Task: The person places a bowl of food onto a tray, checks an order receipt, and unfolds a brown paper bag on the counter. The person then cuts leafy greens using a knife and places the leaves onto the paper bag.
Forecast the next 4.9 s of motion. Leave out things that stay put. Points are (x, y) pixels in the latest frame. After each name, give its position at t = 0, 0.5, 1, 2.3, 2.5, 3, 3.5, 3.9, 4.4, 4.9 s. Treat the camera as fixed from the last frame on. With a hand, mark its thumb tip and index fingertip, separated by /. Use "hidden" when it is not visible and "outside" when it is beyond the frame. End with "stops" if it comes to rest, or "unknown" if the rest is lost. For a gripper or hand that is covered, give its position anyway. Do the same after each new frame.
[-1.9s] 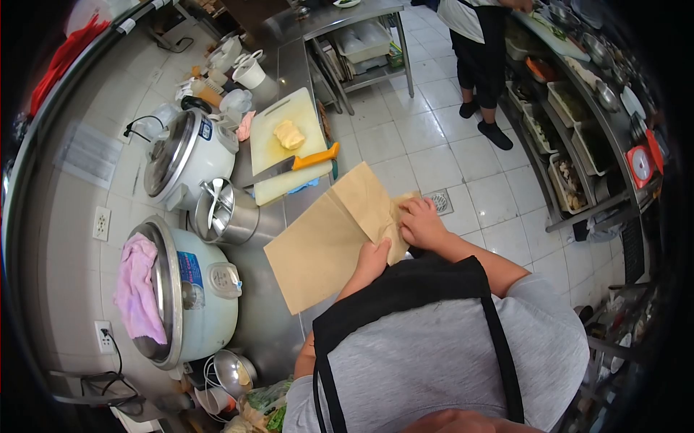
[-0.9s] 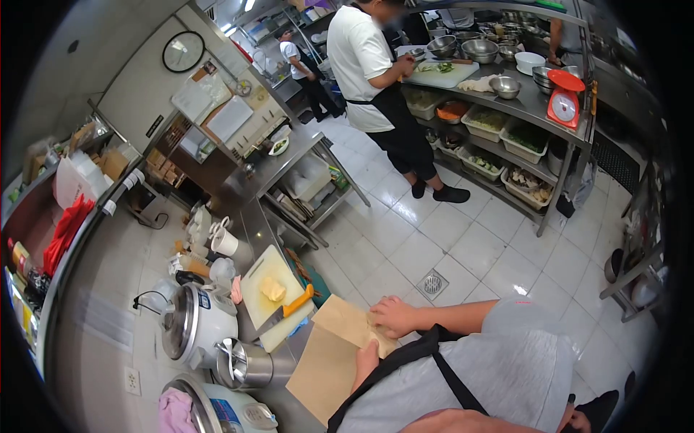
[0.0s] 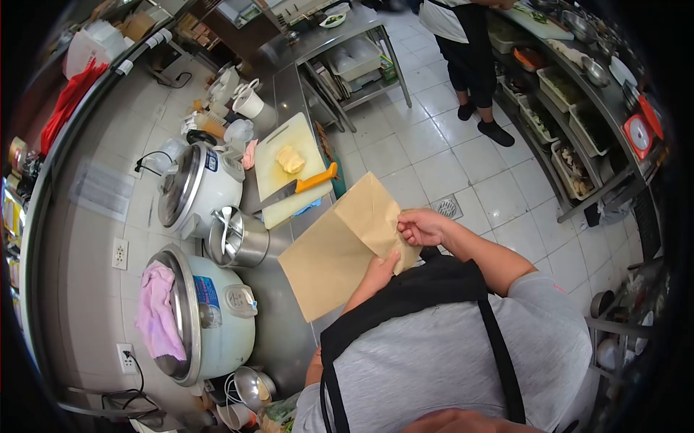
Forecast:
brown paper bag: (345, 245) (351, 239) (350, 242) (348, 237) (345, 232) (347, 229) (342, 232) (324, 233) (323, 231) (330, 230)
left hand: (396, 252)/(398, 246) (379, 244)/(385, 236) (378, 253)/(383, 240) (381, 260)/(384, 245) (370, 245)/(370, 237) (349, 232)/(359, 226) (338, 229)/(330, 219) (359, 230)/(327, 216) (340, 225)/(337, 230) (291, 224)/(298, 232)
right hand: (397, 216)/(400, 222) (397, 214)/(386, 203) (391, 220)/(389, 218) (395, 206)/(383, 198) (395, 205)/(384, 198) (390, 184)/(391, 182) (366, 187)/(363, 186) (359, 200)/(356, 196) (364, 204)/(365, 202) (370, 190)/(369, 186)

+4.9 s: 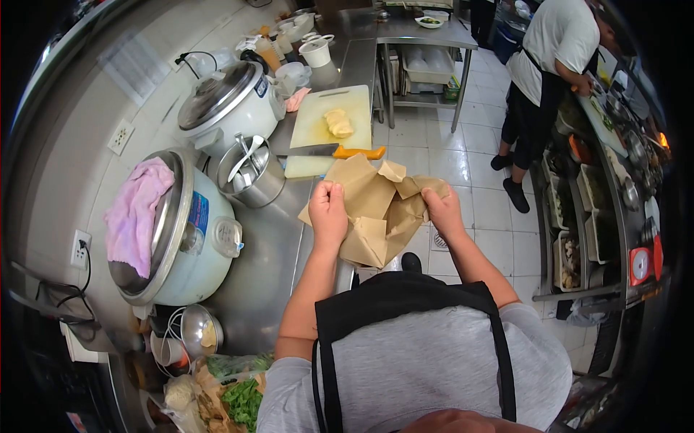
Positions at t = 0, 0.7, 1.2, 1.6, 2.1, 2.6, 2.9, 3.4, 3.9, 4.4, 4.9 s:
brown paper bag: (371, 208) (367, 217) (363, 217) (358, 214) (380, 198) (477, 130) (463, 141) (385, 127) (329, 150) (303, 221) (253, 268)
left hand: (337, 185)/(340, 195) (353, 182)/(349, 186) (362, 179)/(358, 187) (379, 220)/(369, 213) (412, 246)/(415, 232) (403, 247)/(408, 226) (405, 195)/(403, 187) (339, 182)/(346, 183) (277, 225)/(284, 229) (293, 297)/(297, 297) (346, 279)/(317, 259)
right hand: (424, 190)/(423, 186) (381, 257)/(391, 254) (381, 256)/(383, 250) (386, 251)/(394, 246) (404, 214)/(401, 216) (481, 273)/(473, 271) (478, 194)/(472, 191) (460, 159)/(457, 155) (467, 216)/(436, 171) (345, 172)/(341, 169) (267, 203)/(273, 198)

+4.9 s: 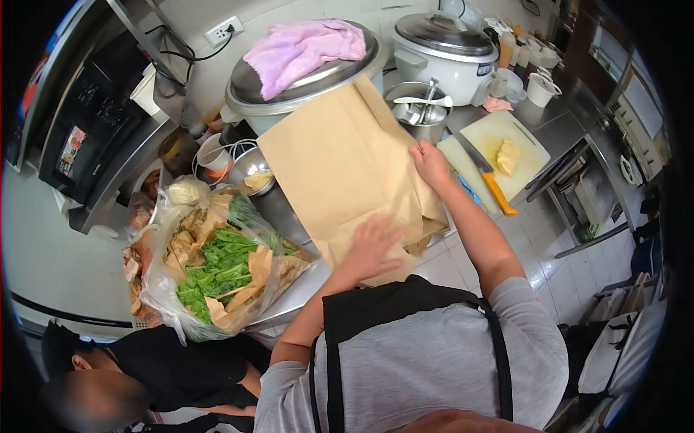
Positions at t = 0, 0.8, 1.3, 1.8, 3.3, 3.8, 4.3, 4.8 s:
brown paper bag: (349, 179) (359, 178) (372, 185) (368, 186) stops
orange-handled knife: (486, 172) (486, 172) (486, 172) (486, 172) (486, 172) (482, 166) (483, 168) (495, 159)
left hand: (396, 261)/(397, 226) (400, 243)/(401, 222) (375, 189)/(363, 172) (352, 179)/(330, 166) outside/(509, 430) (554, 314)/(534, 312) outside (279, 282)/(275, 274)
right hand: (411, 151)/(418, 152) (391, 215)/(388, 190) (394, 211)/(391, 188) (379, 181)/(375, 160) (438, 169)/(436, 150) (478, 176)/(480, 165) (487, 182)/(490, 166) (488, 176)/(495, 164)

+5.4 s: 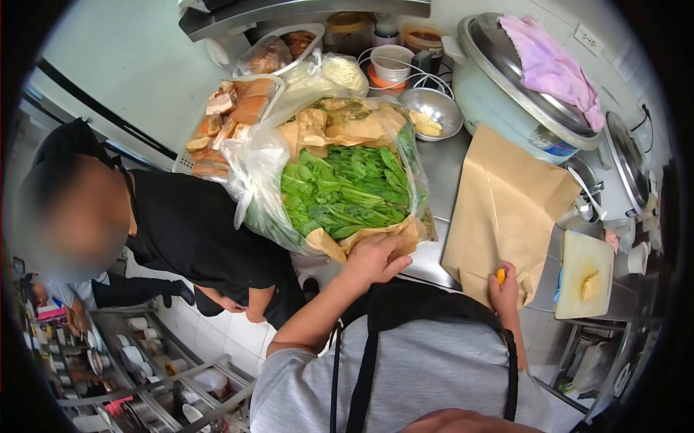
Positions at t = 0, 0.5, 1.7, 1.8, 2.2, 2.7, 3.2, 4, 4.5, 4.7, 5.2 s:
orange-handled knife: (500, 260) (504, 249) (493, 240) (493, 240) (493, 240) (493, 240) (493, 240) (493, 240) (493, 240) (492, 238) (506, 235)
left hand: (407, 260)/(402, 243) (366, 259)/(365, 229) (270, 195)/(253, 180) (268, 198)/(251, 184) (264, 194)/(246, 181) (290, 225)/(283, 209) (357, 275)/(361, 262) (395, 236)/(394, 223) (416, 233)/(406, 219) (444, 184)/(432, 170) (403, 143)/(401, 153)
right hand: (494, 277)/(502, 263) (503, 270)/(511, 254) (357, 219)/(339, 160) (360, 224)/(340, 172) (364, 212)/(339, 174) (384, 283)/(384, 281) (399, 278)/(398, 275) (416, 213)/(421, 213) (439, 216)/(445, 218) (492, 252)/(503, 239) (510, 256)/(514, 237)

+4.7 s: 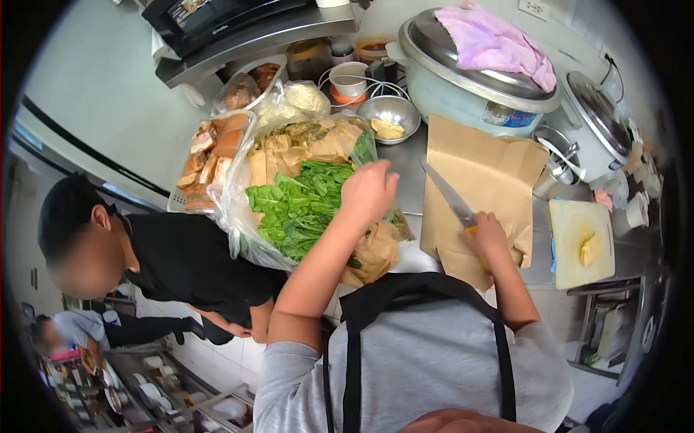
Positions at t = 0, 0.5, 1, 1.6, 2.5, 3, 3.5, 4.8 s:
orange-handled knife: (467, 222) (480, 216) (426, 158) (387, 157) (459, 193) (442, 216) (432, 198) (432, 223)
clear plastic bag of paper-wrapped greens: (309, 200) (318, 197) (313, 201) (317, 199) (326, 199) (324, 205) (318, 202) (313, 207)
bunch of leafy greens: hidden hidden hidden hidden hidden hidden (284, 242) (283, 220)
left hand: (395, 177)/(384, 167) (359, 149)/(359, 159) (351, 163)/(352, 166) (361, 169)/(359, 172) (395, 191)/(389, 175) (364, 231)/(338, 201) (362, 237)/(331, 213) (313, 213)/(314, 204)
right hand: (468, 235)/(478, 221) (486, 234)/(487, 216) (456, 173)/(445, 157) (412, 171)/(405, 159) (473, 208)/(469, 188) (459, 229)/(452, 210) (447, 211)/(441, 194) (449, 236)/(443, 218)

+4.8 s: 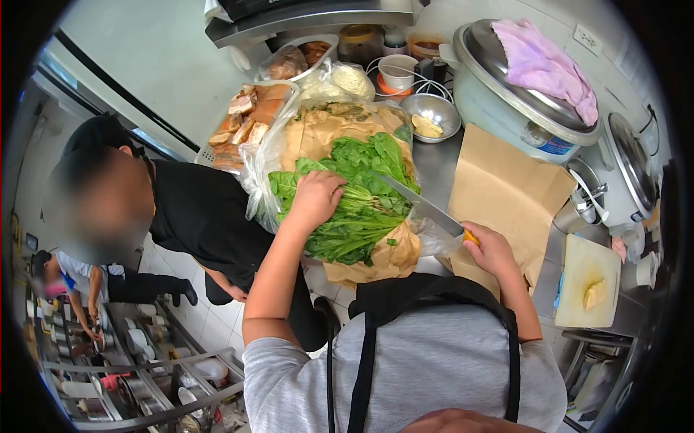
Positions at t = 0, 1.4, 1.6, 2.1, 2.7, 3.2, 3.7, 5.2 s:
orange-handled knife: (452, 227) (451, 226) (451, 227) (449, 227) (450, 230) (417, 185) (389, 171) (401, 195)
bunch of leafy greens: (309, 193) (318, 213) (317, 212) (313, 211) (266, 167) (291, 169) (292, 170) (291, 163)
left hand: (340, 191)/(342, 183) (347, 234)/(358, 208) (348, 239)/(358, 213) (328, 218)/(344, 192) (263, 145)/(263, 120) (315, 149)/(301, 142) (316, 155)/(304, 147) (298, 134)/(302, 123)
right hand: (467, 243)/(464, 224) (463, 240)/(462, 223) (463, 242)/(462, 225) (464, 243)/(463, 226) (463, 245)/(462, 227) (433, 207)/(430, 185) (408, 191)/(402, 174) (414, 193)/(403, 198)

